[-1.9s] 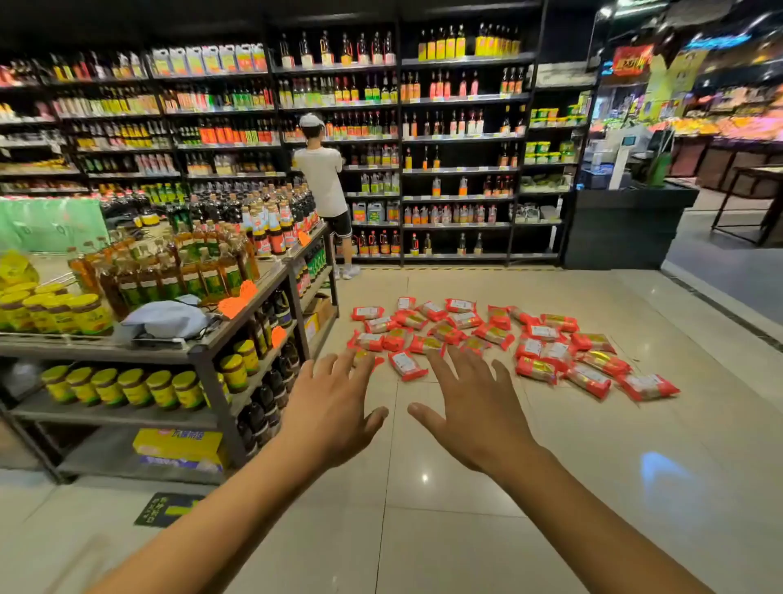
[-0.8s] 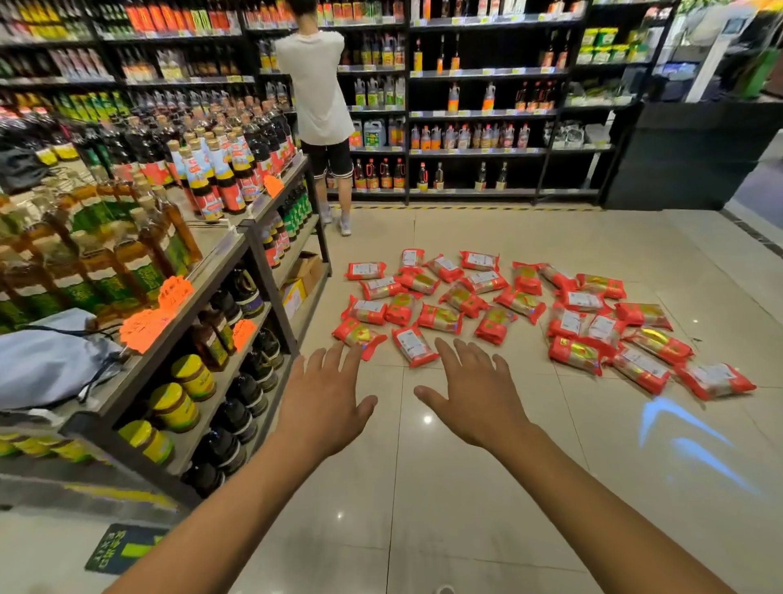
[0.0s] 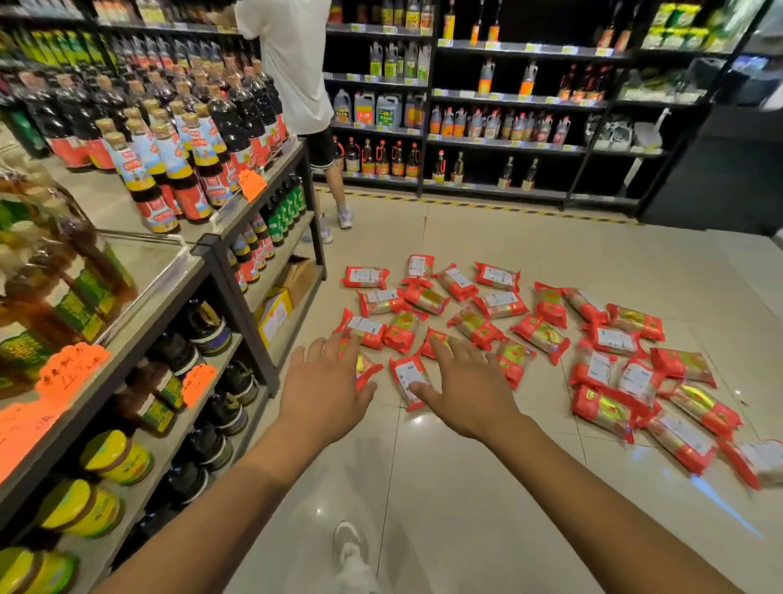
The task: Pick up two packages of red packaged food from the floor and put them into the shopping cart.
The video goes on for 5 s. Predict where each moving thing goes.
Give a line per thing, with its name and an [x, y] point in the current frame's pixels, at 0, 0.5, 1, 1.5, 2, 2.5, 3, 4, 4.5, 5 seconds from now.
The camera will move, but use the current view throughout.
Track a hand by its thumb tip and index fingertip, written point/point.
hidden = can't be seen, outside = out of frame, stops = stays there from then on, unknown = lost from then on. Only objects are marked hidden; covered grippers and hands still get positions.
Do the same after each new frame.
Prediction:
red package with gold leaf emblem: [362, 369] [362, 369] [362, 369] [362, 369] [349, 365] [348, 362] [351, 248] [176, 21] outside outside
red package with white label: [411, 381] [411, 381] [411, 381] [411, 381] [412, 378] [405, 373] [400, 249] [266, 34] outside outside
left hand: [376, 376]/[355, 328] [350, 280]/[338, 257] [360, 251]/[350, 236] [366, 308]/[355, 300] [354, 358]/[335, 365] [356, 354]/[337, 358] [358, 248]/[339, 240] [194, 37]/[134, 17] outside unknown
right hand: [411, 377]/[432, 331] [380, 278]/[399, 255] [394, 261]/[411, 250] [387, 319]/[403, 312] [401, 371]/[420, 364] [400, 367]/[412, 361] [396, 239]/[416, 238] [259, 27]/[281, 9] outside outside

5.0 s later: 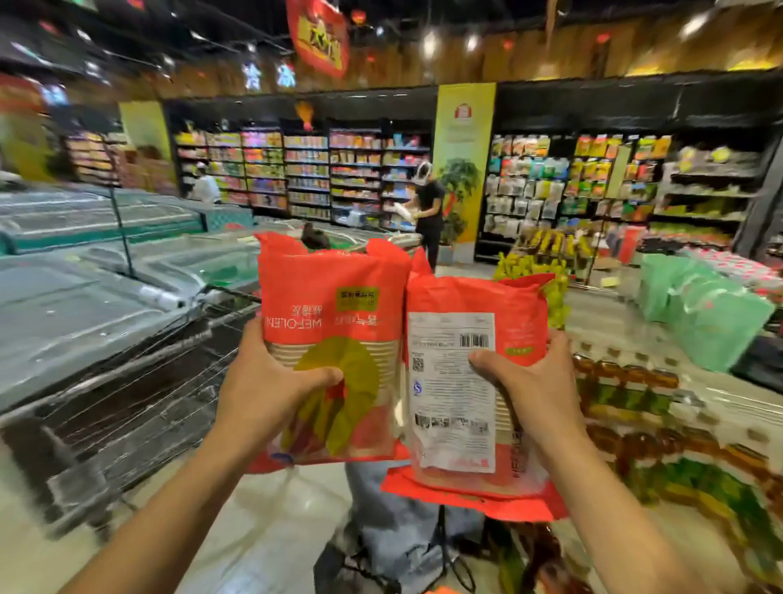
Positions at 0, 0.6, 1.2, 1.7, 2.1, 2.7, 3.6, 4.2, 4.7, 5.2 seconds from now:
red package with gold leaf emblem: [332, 352] [96, 385] [12, 359] [15, 315] [64, 291] [100, 310] [134, 401] [147, 436] [148, 410] [148, 410]
red package with white label: [475, 386] [262, 365] [160, 340] [126, 312] [144, 294] [161, 303] [177, 381] [179, 404] [178, 385] [178, 385]
left hand: [345, 375]/[292, 321] [131, 397]/[18, 370] [38, 365]/outside [34, 326]/outside [75, 296]/[35, 292] [109, 312]/[76, 314] [139, 396]/[118, 405] [146, 426]/[128, 445] [136, 357]/[116, 355] [117, 272]/[86, 266]
right hand: [466, 359]/[517, 331] [249, 344]/[282, 316] [151, 329]/[186, 303] [126, 303]/[157, 286] [143, 289]/[166, 277] [157, 298]/[173, 294] [169, 374]/[182, 371] [176, 396]/[187, 390] [145, 351]/[150, 344] [117, 275]/[112, 262]

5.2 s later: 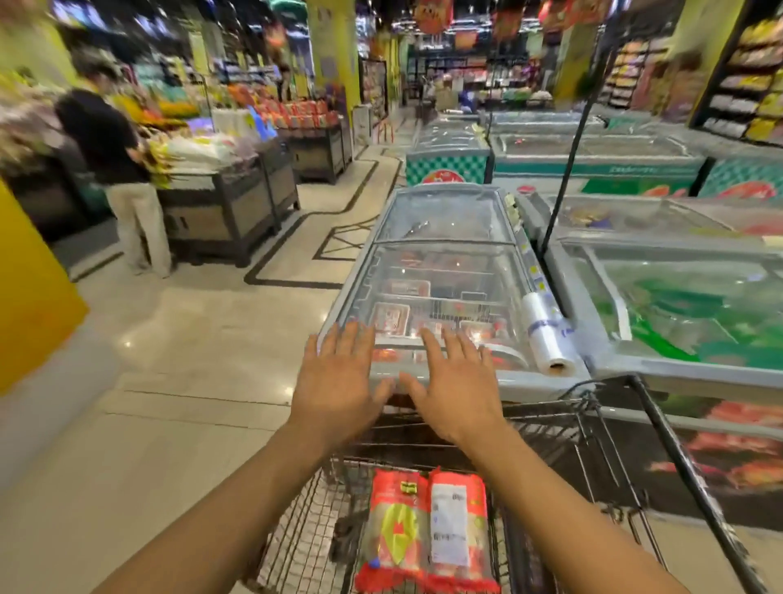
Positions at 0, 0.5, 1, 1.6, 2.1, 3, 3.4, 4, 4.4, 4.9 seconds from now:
left hand: [397, 373]/[369, 321] [211, 357]/[158, 292] outside unknown
right hand: [403, 368]/[426, 323] [210, 352]/[247, 284] outside unknown

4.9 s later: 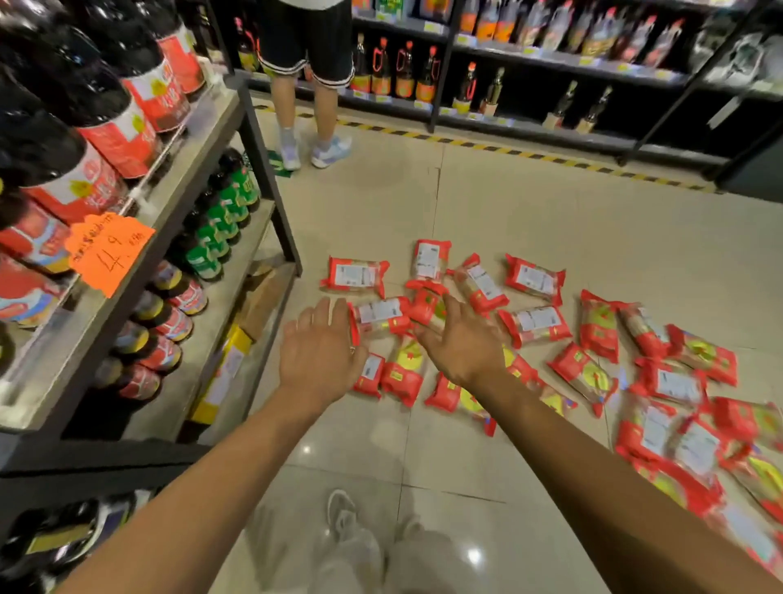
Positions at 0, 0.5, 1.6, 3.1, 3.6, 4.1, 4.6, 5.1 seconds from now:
red package with white label: [366, 371] [366, 371] [347, 365] hidden hidden hidden hidden hidden
left hand: [363, 345]/[335, 312] [369, 336]/[349, 324] [354, 367]/[344, 365] unknown
right hand: [417, 324]/[447, 292] [407, 330]/[431, 322] [402, 365]/[425, 362] unknown

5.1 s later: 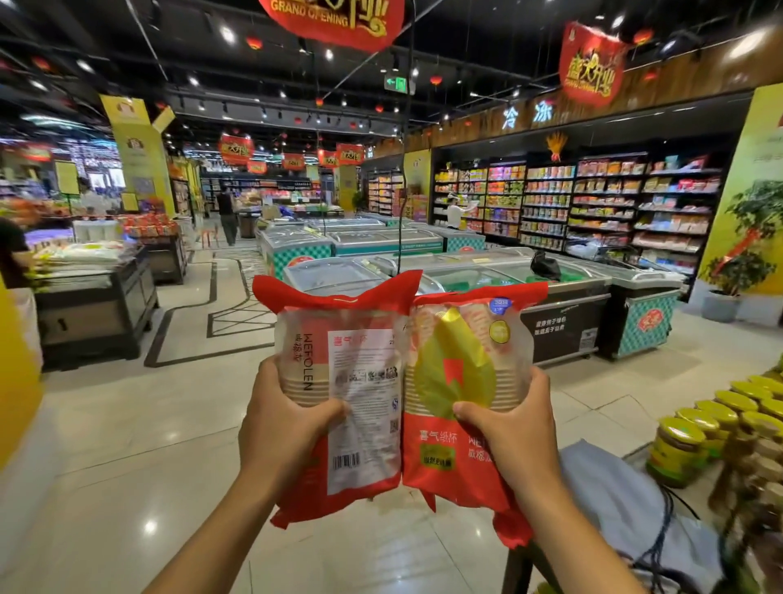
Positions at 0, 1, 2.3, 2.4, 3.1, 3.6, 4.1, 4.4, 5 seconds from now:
red package with white label: [339, 398] [373, 293] [395, 276] [391, 284] [372, 344] [369, 378] [371, 371] stops
red package with gold leaf emblem: [469, 398] [429, 296] [431, 273] [428, 277] [410, 330] [411, 363] [410, 356] [413, 337] [413, 337]
left hand: [352, 407]/[304, 360] [376, 301]/[355, 285] [396, 279]/[381, 275] [391, 289]/[378, 283] [373, 349]/[364, 340] [371, 380]/[366, 378] [373, 372]/[364, 372] [383, 331]/[370, 327] [386, 256]/[371, 246]
right hand: [451, 403]/[507, 362] [421, 303]/[447, 293] [429, 280]/[441, 272] [426, 284]/[437, 277] [408, 332]/[417, 328] [413, 364]/[419, 361] [413, 358]/[417, 357] [398, 327]/[399, 323] [385, 257]/[382, 248]

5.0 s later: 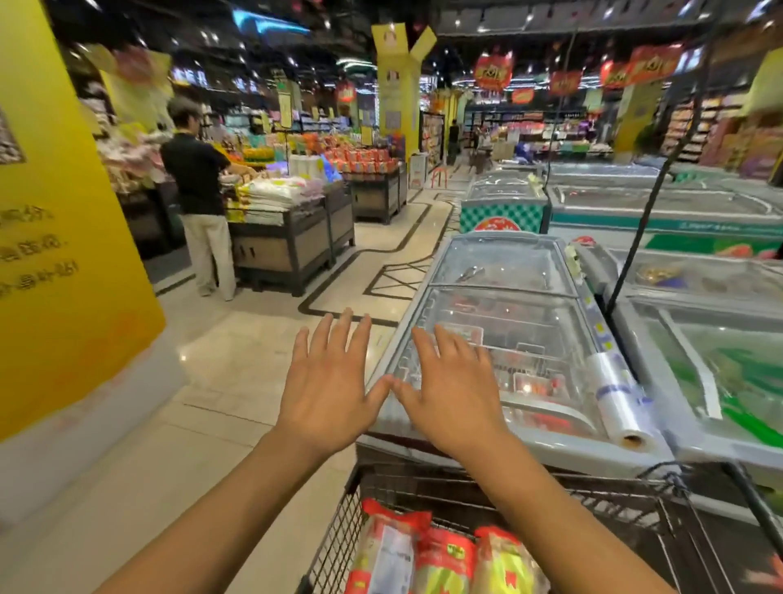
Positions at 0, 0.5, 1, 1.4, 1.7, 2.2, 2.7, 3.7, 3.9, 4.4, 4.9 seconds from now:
left hand: [393, 364]/[364, 308] [145, 359]/[86, 292] outside unknown
right hand: [388, 368]/[414, 317] [150, 363]/[177, 294] outside unknown

